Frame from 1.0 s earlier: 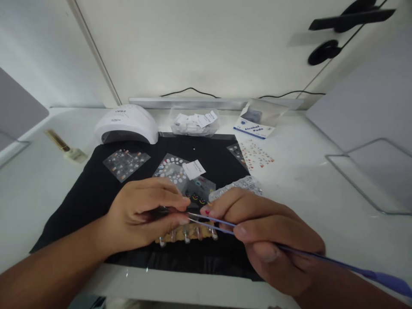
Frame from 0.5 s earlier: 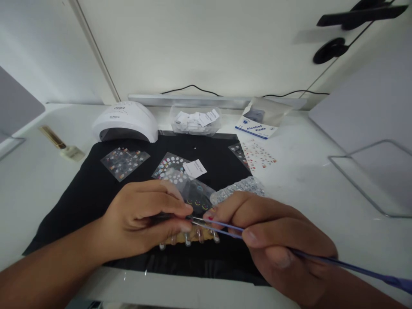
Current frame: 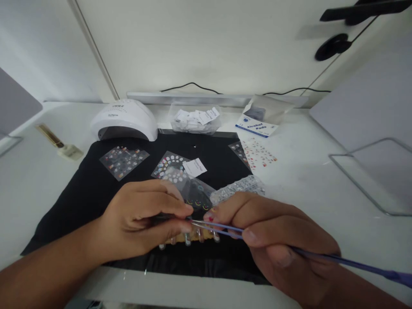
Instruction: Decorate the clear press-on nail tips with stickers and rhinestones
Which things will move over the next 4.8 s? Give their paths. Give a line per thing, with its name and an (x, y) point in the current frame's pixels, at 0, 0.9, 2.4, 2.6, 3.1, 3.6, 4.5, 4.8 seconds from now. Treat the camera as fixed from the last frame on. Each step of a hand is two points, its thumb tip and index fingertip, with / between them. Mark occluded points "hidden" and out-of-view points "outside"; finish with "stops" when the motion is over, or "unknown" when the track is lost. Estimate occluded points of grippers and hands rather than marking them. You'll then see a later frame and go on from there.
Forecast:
purple tweezers: (295, 250) (300, 235) (232, 197) (232, 196) (229, 196) (229, 196) (231, 195) (240, 184)
clear sheet of smiley stickers: (195, 199) (195, 195) (159, 182) stops
left hand: (192, 225)/(196, 218) (190, 227)/(202, 208) (182, 238)/(184, 224) (183, 237)/(183, 228) (180, 234)/(183, 230) (180, 252)/(181, 249) (177, 243)/(176, 251) (173, 226)/(192, 233)
right hand: (273, 256)/(240, 246) (272, 233)/(248, 224) (210, 204)/(201, 215) (209, 202)/(200, 214) (209, 203)/(200, 215) (209, 202)/(200, 213) (208, 201)/(202, 212) (228, 182)/(218, 192)

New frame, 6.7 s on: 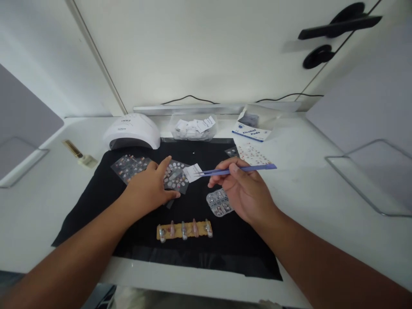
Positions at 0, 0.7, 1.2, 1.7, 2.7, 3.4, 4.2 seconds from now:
purple tweezers: (238, 171) (250, 204) (244, 209) (246, 193) (247, 204) (247, 212) (247, 212)
clear sheet of smiley stickers: (166, 191) (185, 190) (183, 193) (184, 181) (186, 174) (192, 182) (191, 182)
left hand: (176, 191)/(168, 157) (176, 184)/(179, 175) (180, 198)/(184, 180) (177, 201)/(179, 168) (182, 196)/(186, 179) (182, 196)/(188, 195) (181, 197)/(188, 196)
right hand: (228, 161)/(222, 168) (247, 214)/(221, 208) (241, 219)/(214, 209) (245, 195)/(225, 192) (238, 204)/(217, 196) (236, 215)/(211, 208) (236, 216)/(213, 209)

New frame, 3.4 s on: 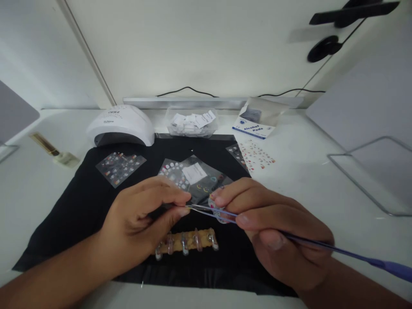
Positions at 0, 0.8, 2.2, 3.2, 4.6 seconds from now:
purple tweezers: (286, 235) (286, 235) (259, 220) (269, 203) (244, 178)
clear sheet of smiley stickers: (198, 187) (196, 188) (181, 184) (189, 180) (187, 184)
left hand: (183, 204)/(192, 203) (183, 205)/(192, 205) (183, 207)/(190, 189) (182, 205)/(190, 189) (203, 246)/(204, 229)
right hand: (264, 236)/(230, 226) (265, 237)/(233, 229) (253, 214)/(230, 209) (260, 196)/(241, 196) (230, 194)/(234, 197)

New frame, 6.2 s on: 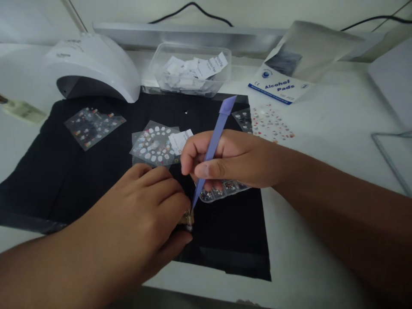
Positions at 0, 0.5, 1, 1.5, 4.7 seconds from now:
purple tweezers: (211, 152) (210, 152) (210, 152) (221, 139) hidden
left hand: (190, 222)/(184, 222) (189, 221)/(181, 224) (188, 233)/(183, 238) (179, 217)/(185, 236) (97, 181)/(109, 157)
right hand: (187, 171)/(186, 175) (189, 172)/(186, 174) (188, 173)/(187, 173) (196, 150)/(198, 153) (309, 174)/(281, 160)

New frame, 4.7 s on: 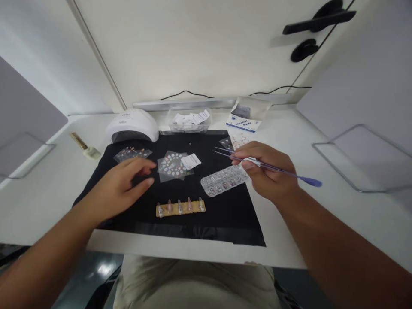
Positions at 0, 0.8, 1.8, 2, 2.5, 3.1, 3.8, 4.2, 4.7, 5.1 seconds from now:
purple tweezers: (265, 166) (271, 182) (231, 233) (269, 149) (224, 175) (217, 180) (227, 158) (216, 98) (219, 166) (216, 175)
clear sheet of smiley stickers: (170, 169) (171, 167) (171, 163) (169, 158) (160, 151) (159, 151) (159, 148) (156, 145) (160, 144) (178, 160)
white alcohol pad sachet: (191, 161) (191, 161) (191, 161) (191, 161) (191, 161) (189, 162) (191, 141) (198, 111) hidden hidden
left hand: (149, 184)/(153, 171) (175, 174)/(181, 157) (171, 170)/(175, 149) (169, 164)/(170, 144) (161, 150)/(157, 135) (160, 151)/(156, 134) (159, 147)/(156, 132) (156, 142)/(154, 128) (160, 146)/(148, 127) (175, 167)/(167, 155)
right hand: (241, 161)/(232, 157) (247, 183)/(232, 173) (206, 207)/(192, 200) (249, 143)/(230, 142) (206, 174)/(201, 174) (200, 177)/(197, 177) (209, 154)/(201, 155) (204, 102)/(202, 90) (219, 168)/(199, 163) (214, 180)/(193, 173)

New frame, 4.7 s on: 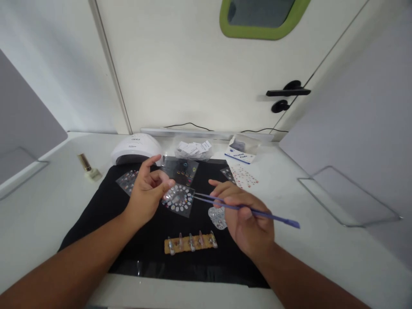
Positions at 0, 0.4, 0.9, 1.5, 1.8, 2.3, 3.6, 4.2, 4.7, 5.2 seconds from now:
purple tweezers: (245, 209) (241, 217) (240, 219) (240, 218) (241, 219) (236, 217) (233, 211) (233, 210) (233, 209) (234, 220)
clear sheet of smiley stickers: (175, 176) (192, 193) (193, 207) (193, 204) (192, 201) (191, 199) (193, 201) stops
left hand: (177, 179)/(162, 158) (189, 201)/(181, 187) (190, 216)/(185, 206) (189, 212)/(194, 195) (186, 210)/(195, 196) (184, 209)/(193, 203) (183, 213)/(192, 212) (183, 215)/(192, 213) (185, 214)/(192, 213) (188, 213)/(192, 204)
right hand: (244, 211)/(225, 205) (239, 222)/(219, 214) (233, 221)/(217, 213) (234, 222)/(216, 210) (236, 228)/(218, 213) (236, 229)/(218, 214) (234, 219)/(216, 209) (235, 219)/(217, 209) (237, 218)/(220, 209) (239, 228)/(220, 221)

